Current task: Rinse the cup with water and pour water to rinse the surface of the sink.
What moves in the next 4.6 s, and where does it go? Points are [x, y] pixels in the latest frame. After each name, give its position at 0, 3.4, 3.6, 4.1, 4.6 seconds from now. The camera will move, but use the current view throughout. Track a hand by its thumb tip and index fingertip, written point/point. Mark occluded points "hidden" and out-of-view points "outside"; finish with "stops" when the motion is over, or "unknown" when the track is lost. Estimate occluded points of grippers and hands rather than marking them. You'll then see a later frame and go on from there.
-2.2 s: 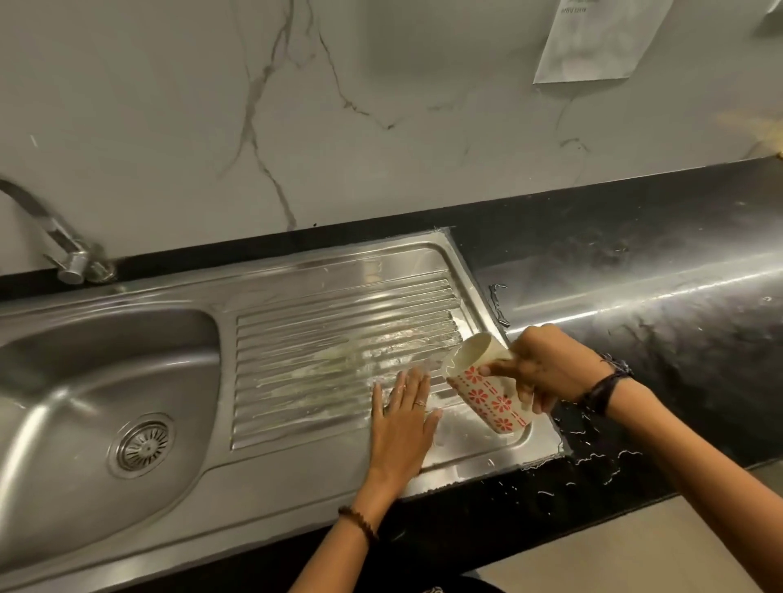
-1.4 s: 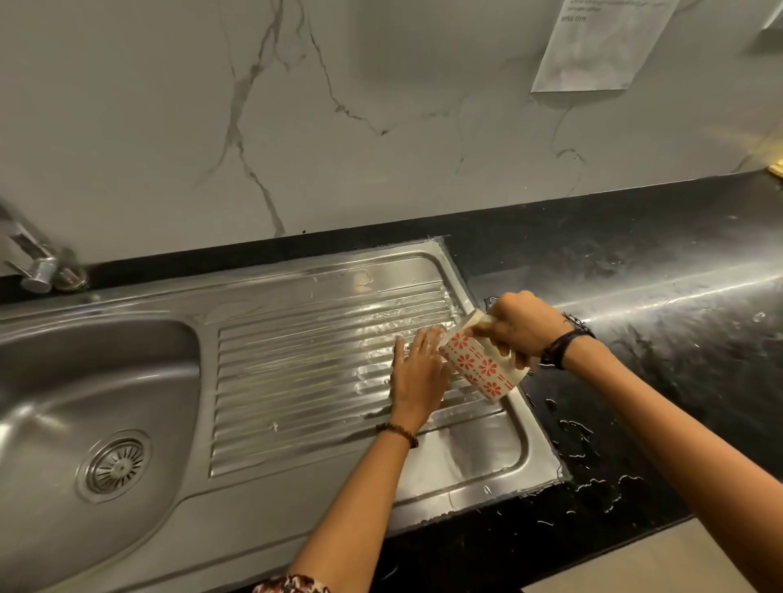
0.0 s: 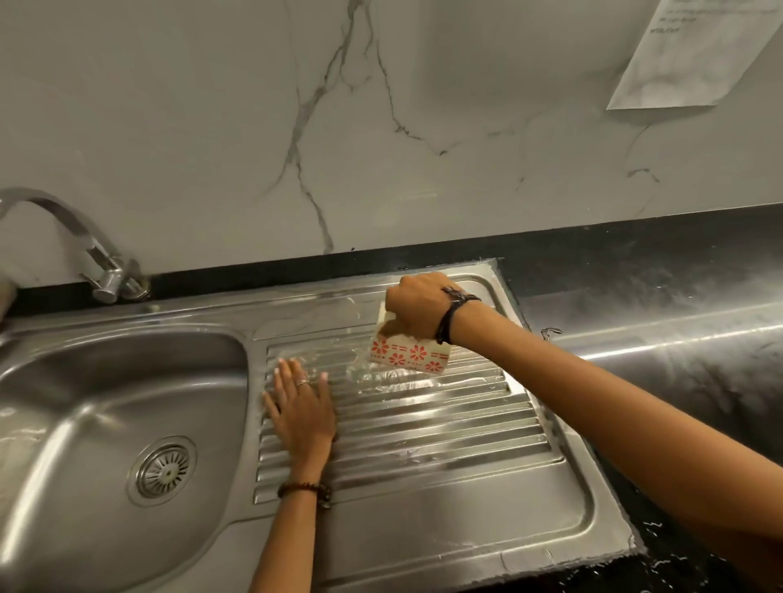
white mug with red flower pattern: [410, 344] [75, 334] [205, 374] [503, 442] [402, 439]
left hand: [324, 371]/[289, 357] [91, 287]/[97, 295] [154, 324]/[101, 297] [433, 522]/[433, 516] [353, 500]/[302, 464]
right hand: [373, 325]/[393, 311] [77, 325]/[106, 349] [203, 351]/[235, 374] [462, 418]/[489, 412] [405, 422]/[428, 436]

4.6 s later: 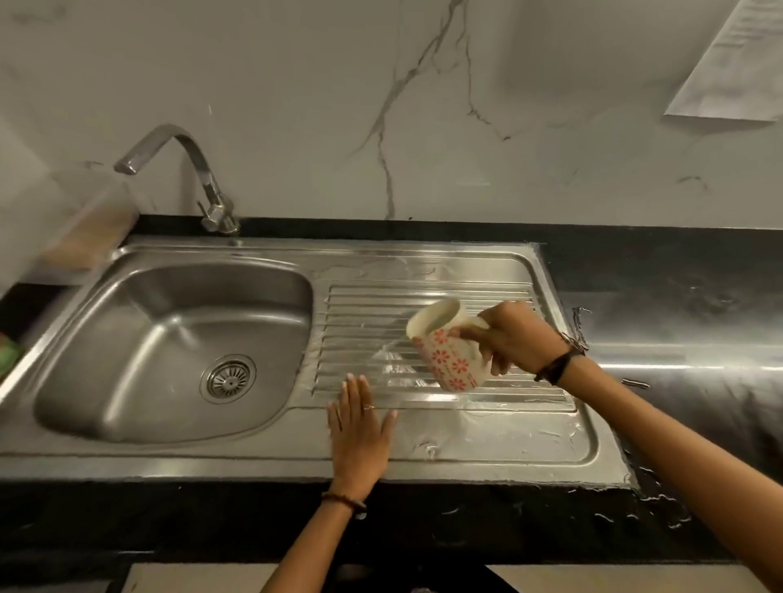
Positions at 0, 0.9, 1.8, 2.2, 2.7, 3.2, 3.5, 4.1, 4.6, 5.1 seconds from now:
white mug with red flower pattern: [448, 346] [406, 319] [174, 257] [180, 243] [170, 247] [170, 237] [170, 224] [245, 291] [392, 454] [273, 449]
left hand: [395, 402]/[356, 371] [336, 345]/[311, 336] [203, 211]/[189, 213] [216, 204]/[215, 215] unknown
right hand: [453, 331]/[468, 349] [363, 294]/[375, 288] [169, 257]/[185, 275] [171, 243]/[191, 259] [164, 245]/[180, 264] [165, 233]/[179, 252] [170, 219]/[188, 237] [248, 282]/[264, 300] [356, 417]/[382, 416] [234, 424]/[280, 415]

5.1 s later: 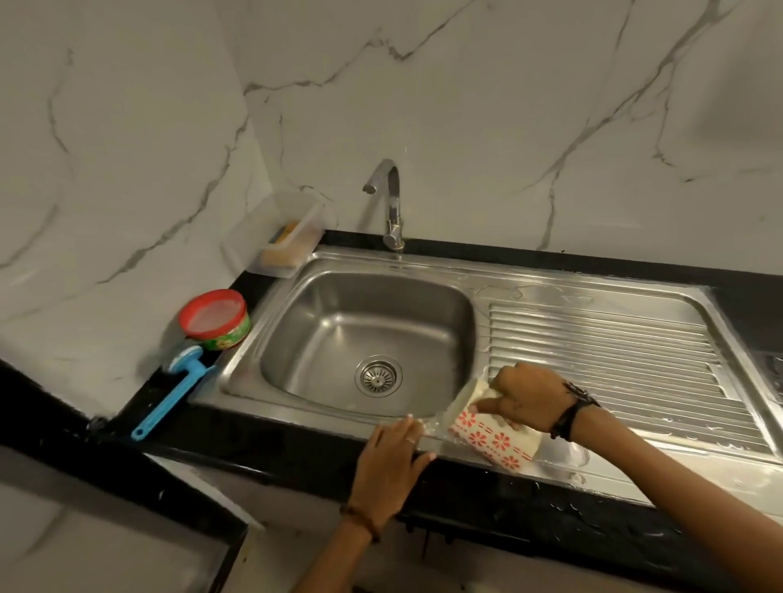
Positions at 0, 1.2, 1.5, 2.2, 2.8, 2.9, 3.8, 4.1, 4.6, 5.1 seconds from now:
white mug with red flower pattern: [494, 428] [422, 392] [466, 418] [359, 326] [376, 281] [375, 273] [376, 263] [382, 265] [393, 311] [356, 393]
left hand: [431, 452]/[418, 431] [346, 420]/[343, 404] [355, 429]/[352, 408] [317, 339]/[315, 329] [393, 225]/[384, 230] [398, 224]/[390, 230] [384, 234]/[378, 241] [397, 233]/[381, 238] [347, 321]/[353, 327] [321, 410]/[326, 398]
right hand: [466, 398]/[493, 401] [408, 372]/[436, 379] [420, 401]/[443, 386] [347, 308]/[367, 319] [376, 273]/[384, 289] [376, 268]/[382, 284] [381, 263]/[382, 275] [385, 261]/[387, 278] [396, 305]/[408, 319] [321, 383]/[349, 374]

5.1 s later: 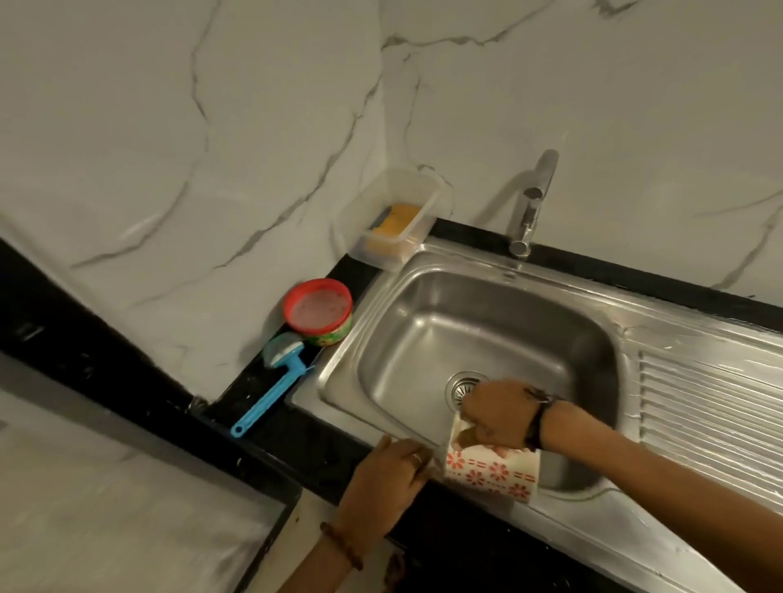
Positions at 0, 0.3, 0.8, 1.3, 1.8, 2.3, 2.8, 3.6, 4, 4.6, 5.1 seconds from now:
white mug with red flower pattern: [492, 462] [428, 413] [498, 458] [392, 358] [419, 354] [494, 325] [527, 298] [506, 291] [517, 307] [412, 358] [464, 311]
left hand: [435, 458]/[437, 438] [376, 415]/[371, 393] [398, 454]/[383, 478] [360, 387]/[327, 367] [382, 402]/[371, 361] [417, 322]/[426, 300] [536, 229]/[520, 234] [509, 237]/[504, 245] [520, 240]/[510, 249] [379, 393]/[360, 362] [383, 354]/[388, 320]
right hand: [450, 439]/[480, 430] [409, 388]/[439, 401] [453, 438]/[478, 427] [370, 342]/[391, 338] [391, 341]/[411, 333] [497, 313]/[508, 329] [531, 296]/[532, 314] [512, 293]/[511, 310] [524, 302]/[527, 317] [392, 335]/[413, 336] [453, 293]/[467, 296]

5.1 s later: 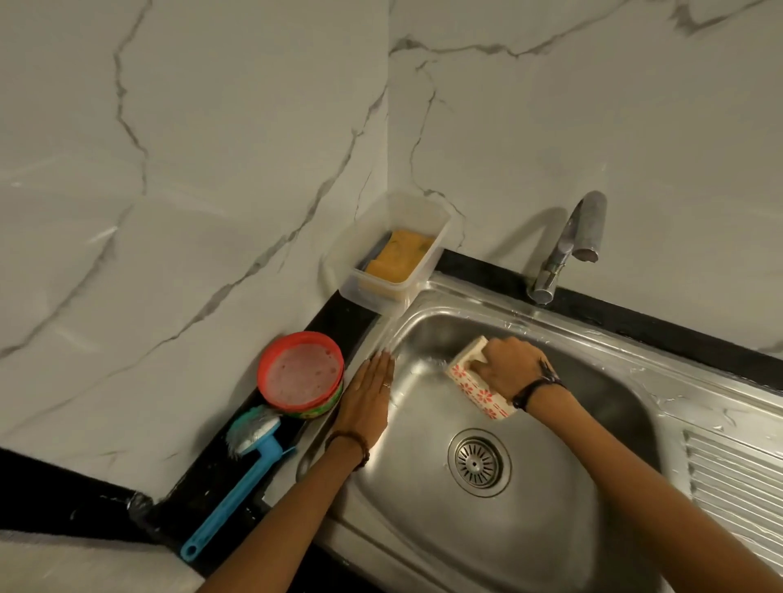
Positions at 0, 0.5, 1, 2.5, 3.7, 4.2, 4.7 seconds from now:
white mug with red flower pattern: [482, 380] [468, 349] [539, 368] [528, 380] [527, 396] [535, 360] [540, 352]
left hand: [379, 418]/[385, 375] [394, 374]/[405, 349] [547, 293]/[533, 284] [551, 287]/[535, 288] [471, 350]/[467, 352] [555, 284]/[539, 291] [540, 296]/[530, 295]
right hand: [468, 359]/[484, 359] [456, 317]/[468, 320] [537, 372]/[542, 387] [534, 378]/[533, 393] [527, 388]/[540, 390] [541, 358]/[538, 386] [544, 355]/[546, 380]

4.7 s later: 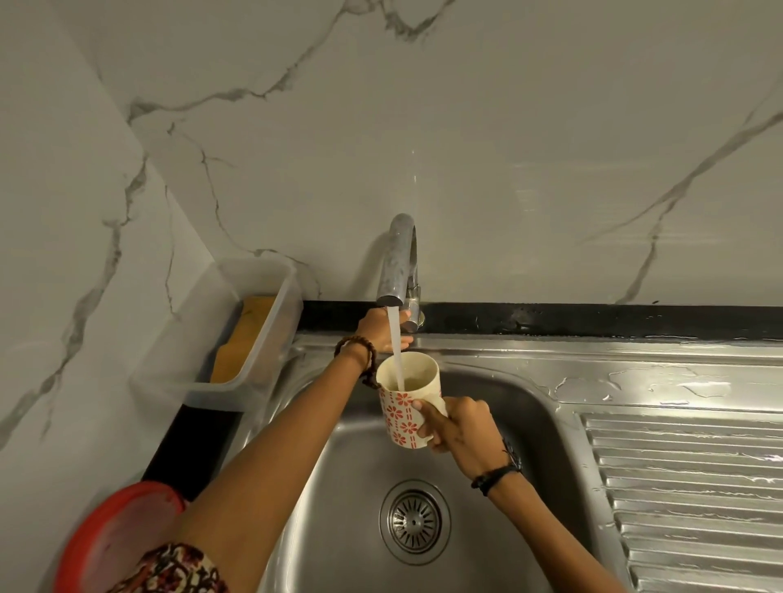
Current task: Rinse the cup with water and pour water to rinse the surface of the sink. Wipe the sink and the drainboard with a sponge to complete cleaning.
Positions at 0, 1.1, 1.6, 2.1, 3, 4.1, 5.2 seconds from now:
white mug with red flower pattern: [410, 400] [398, 534] [485, 511] [405, 558] [192, 437] [187, 451] [187, 451]
yellow sponge cloth: [241, 339] [241, 339] [241, 339] [241, 339] [241, 339] [235, 348] [346, 352]
clear plastic container: [221, 335] [221, 335] [221, 335] [221, 335] [221, 335] [229, 337] [199, 308]
left hand: [407, 325]/[401, 324] [329, 476]/[327, 466] outside outside [93, 546]/[104, 558] [193, 383]/[191, 378] [188, 364]/[189, 368]
right hand: [416, 401]/[424, 431] [382, 509]/[401, 505] [471, 501]/[496, 482] [427, 529]/[422, 541] [193, 455]/[220, 478] [218, 320]/[237, 314] [349, 340]/[349, 311]

